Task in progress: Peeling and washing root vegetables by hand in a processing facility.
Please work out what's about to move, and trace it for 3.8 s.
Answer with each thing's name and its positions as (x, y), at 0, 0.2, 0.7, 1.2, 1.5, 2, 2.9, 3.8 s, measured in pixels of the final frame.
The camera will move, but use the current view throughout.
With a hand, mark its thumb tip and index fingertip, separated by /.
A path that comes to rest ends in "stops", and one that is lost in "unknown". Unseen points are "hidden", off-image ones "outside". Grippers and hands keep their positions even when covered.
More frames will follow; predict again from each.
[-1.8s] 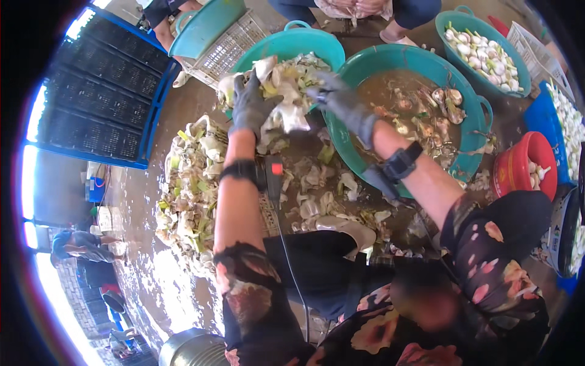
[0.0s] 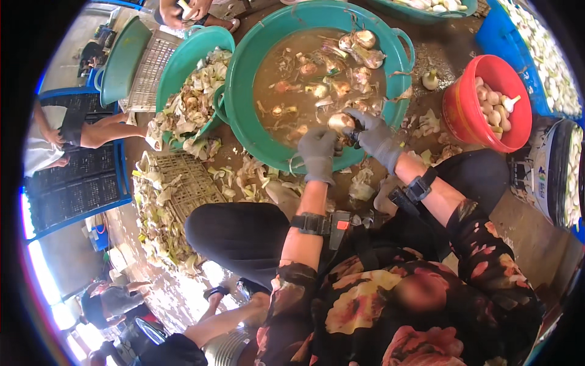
garlic bulb: (341, 123) (351, 122) (357, 123) (359, 134) (358, 139) (341, 126) (356, 118) hidden
left hand: (333, 132)/(333, 132) (333, 130)/(332, 134) (346, 132)/(341, 126) (348, 145)/(343, 144) (347, 145)/(343, 147) (335, 136)/(329, 140) (303, 134)/(300, 127) (336, 127)/(337, 114)
right hand: (344, 129)/(347, 113) (356, 125)/(350, 116) (369, 119)/(356, 122) (360, 136)/(357, 137) (362, 145)/(355, 141) (354, 146)/(355, 132) (384, 136)/(376, 140) (362, 120)/(354, 113)

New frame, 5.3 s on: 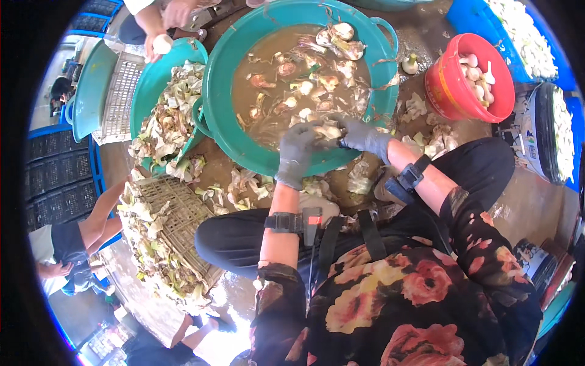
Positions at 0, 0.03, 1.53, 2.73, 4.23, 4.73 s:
garlic bulb: (329, 132) (330, 131) (336, 148) (357, 84) hidden hidden
garlic bulb: hidden hidden hidden hidden (351, 122) (348, 134)
left hand: (312, 137)/(314, 136) (313, 138)/(315, 136) (325, 143)/(321, 143) (297, 133)/(290, 129) (338, 136)/(331, 132) (335, 148)/(333, 138)
right hand: (332, 142)/(331, 116) (330, 143)/(328, 117) (339, 162)/(337, 133) (368, 81)/(354, 84) (365, 124)/(353, 111) (363, 126)/(352, 123)

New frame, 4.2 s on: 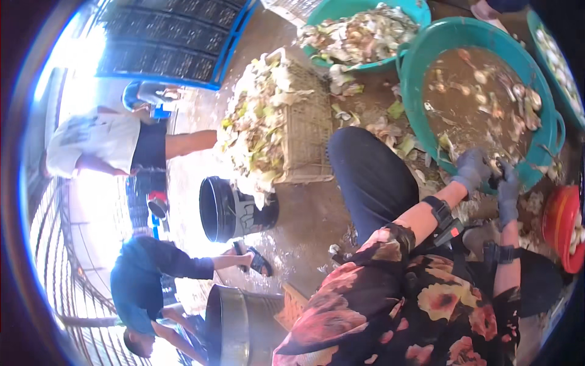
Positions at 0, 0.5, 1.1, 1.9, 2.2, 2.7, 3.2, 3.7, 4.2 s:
garlic bulb: (496, 167) (494, 174) (476, 177) (568, 178) hidden hidden hidden hidden hidden
clump of wet garlic skins: hidden hidden hidden hidden (486, 167) (469, 181) (461, 194) hidden hidden
left hand: (486, 169)/(482, 161) (483, 175)/(485, 167) (461, 170)/(459, 167) (473, 167)/(477, 158) (495, 141)/(496, 122) (470, 178)/(472, 167) (422, 120)/(423, 119) (490, 151)/(492, 148) (485, 161)/(480, 158)
right hand: (501, 178)/(500, 162) (505, 178)/(499, 169) (478, 183)/(479, 165) (567, 192)/(566, 193) (569, 199)/(566, 201) (474, 159)/(475, 157) (465, 197)/(461, 185) (507, 161)/(497, 156) (494, 168)/(499, 157)

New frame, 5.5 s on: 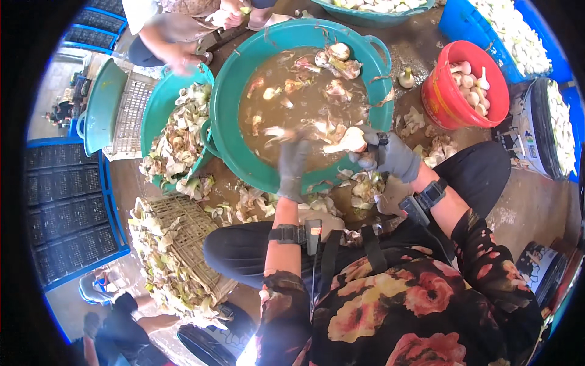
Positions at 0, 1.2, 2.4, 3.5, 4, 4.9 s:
garlic bulb: (353, 139) (338, 150) hidden hidden hidden hidden
large garlic bulb: (339, 51) (339, 51) (338, 52) (347, 135) (346, 139) (358, 124)
left hand: (305, 141)/(304, 139) (327, 158)/(333, 158) (347, 79)/(353, 64) (329, 130)/(327, 123) (322, 134)/(331, 138) (331, 137)/(327, 145)
right hand: (366, 135)/(351, 135) (355, 159)/(342, 145) (445, 75)/(441, 67) (355, 138)/(352, 122) (349, 149)/(356, 130) (364, 135)/(364, 118)

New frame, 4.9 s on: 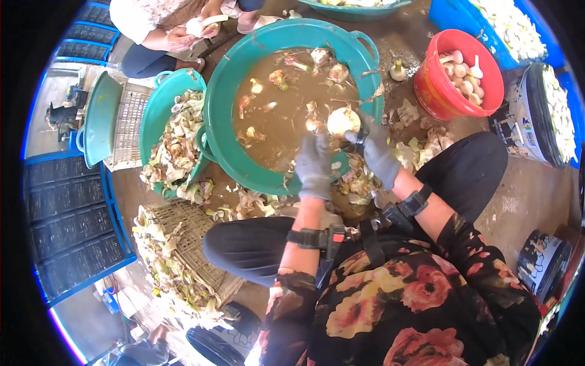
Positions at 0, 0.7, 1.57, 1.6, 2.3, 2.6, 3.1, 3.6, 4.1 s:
large garlic bulb: (344, 123) (342, 130) (361, 116) (360, 116) (340, 150) (335, 162) (342, 156) (332, 151) (353, 129)
left hand: (317, 137)/(315, 145) (282, 149)/(284, 153) (288, 144)/(279, 141) (292, 142)/(286, 138) (327, 155)/(326, 154) (325, 155)/(324, 158) (321, 167)/(338, 161) (322, 153)/(322, 157) (322, 153)/(331, 153)
right hand: (350, 133)/(350, 115) (359, 130)/(341, 125) (376, 119)/(350, 117) (374, 118)/(349, 117) (342, 161)/(335, 143) (340, 181)/(330, 150) (358, 164)/(346, 140) (348, 140)/(345, 123) (362, 105)/(359, 110)

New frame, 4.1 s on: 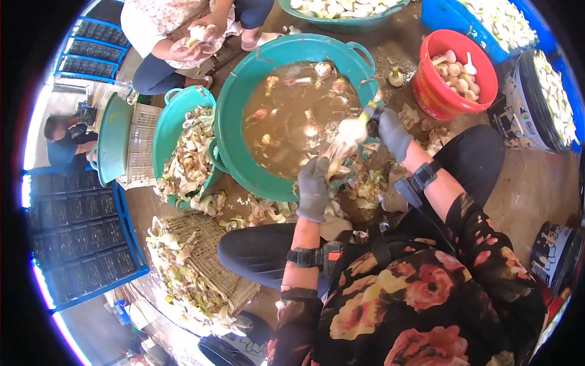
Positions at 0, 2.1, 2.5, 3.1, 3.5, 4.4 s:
garlic bulb: hidden hidden hidden (317, 153) (324, 164) (332, 153)
left hand: (327, 157)/(335, 157) (319, 158)/(316, 161) (320, 191)/(315, 184) (308, 165)/(304, 164) (315, 176)/(314, 177) (299, 170)/(304, 171)
right hand: (361, 111)/(359, 116) (338, 145)/(332, 129) (335, 144)/(330, 129) (322, 157)/(317, 141) (336, 168)/(322, 152) (339, 153)/(333, 141)

